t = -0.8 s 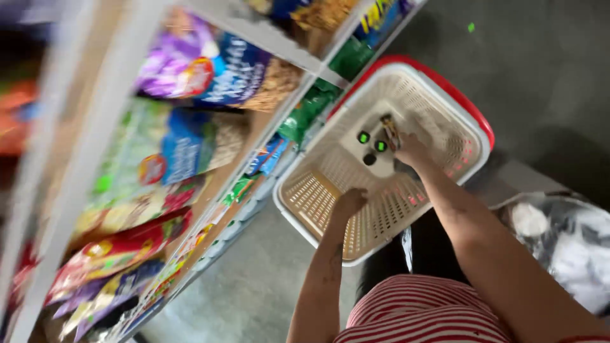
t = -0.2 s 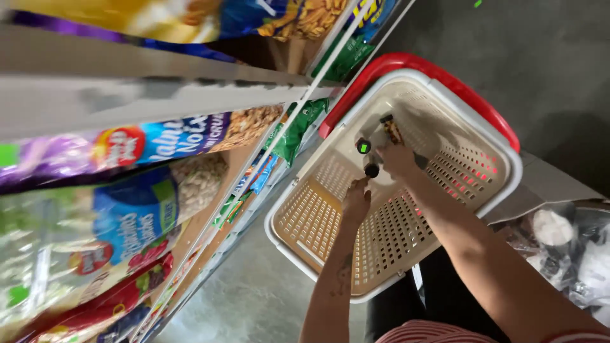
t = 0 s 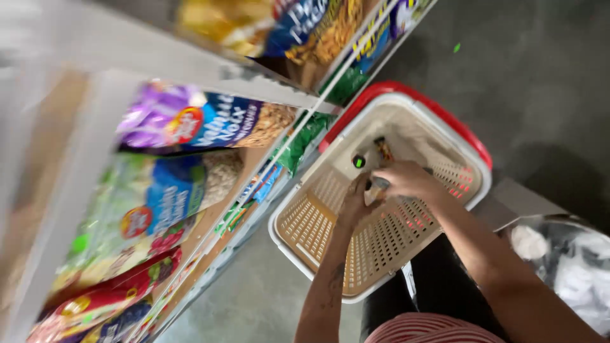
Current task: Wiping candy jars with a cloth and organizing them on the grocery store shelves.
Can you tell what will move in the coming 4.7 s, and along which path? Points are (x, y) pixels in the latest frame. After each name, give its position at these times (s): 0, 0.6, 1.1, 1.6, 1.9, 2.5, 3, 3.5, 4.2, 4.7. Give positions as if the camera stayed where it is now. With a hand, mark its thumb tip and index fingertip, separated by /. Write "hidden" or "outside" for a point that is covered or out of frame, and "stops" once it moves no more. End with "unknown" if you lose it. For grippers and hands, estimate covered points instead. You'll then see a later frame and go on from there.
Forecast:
black-lidded jar of colorful candies: (373, 193) (377, 182) (375, 176) (364, 166) (372, 169) (366, 173) (356, 169) (379, 176) (375, 181) (361, 164)
gray cleaning cloth: (380, 182) (405, 155) (388, 171) (380, 178) (390, 170) (384, 159) (398, 184) (393, 180) (382, 163) (389, 175)
left hand: (382, 199)/(371, 172) (365, 175)/(366, 159) (366, 174)/(373, 157) (355, 163)/(356, 148) (368, 161)/(369, 149) (350, 153)/(352, 147) (339, 149)/(344, 144) (359, 154)/(378, 157) (357, 161)/(370, 161) (360, 151)/(351, 139)
right hand: (386, 189)/(369, 171) (408, 178)/(416, 157) (374, 194)/(372, 178) (381, 191)/(380, 162) (381, 168)/(384, 146) (379, 183)/(378, 150) (415, 163)/(413, 161) (394, 160)/(377, 155) (375, 167)/(385, 135) (380, 186)/(385, 159)

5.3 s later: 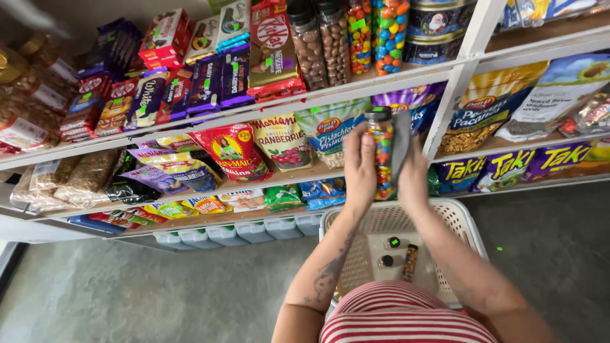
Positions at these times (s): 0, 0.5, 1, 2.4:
black-lidded jar of colorful candies: (381, 154) (391, 152) (392, 159) (369, 144)
gray cleaning cloth: (401, 143) (413, 123) (417, 125) (390, 175)
left hand: (366, 135)/(370, 121) (380, 139)/(380, 125) (385, 145)/(387, 139) (360, 139)/(366, 137)
right hand: (397, 150)/(397, 129) (414, 134)/(410, 116) (418, 135)/(426, 111) (386, 181)/(397, 148)

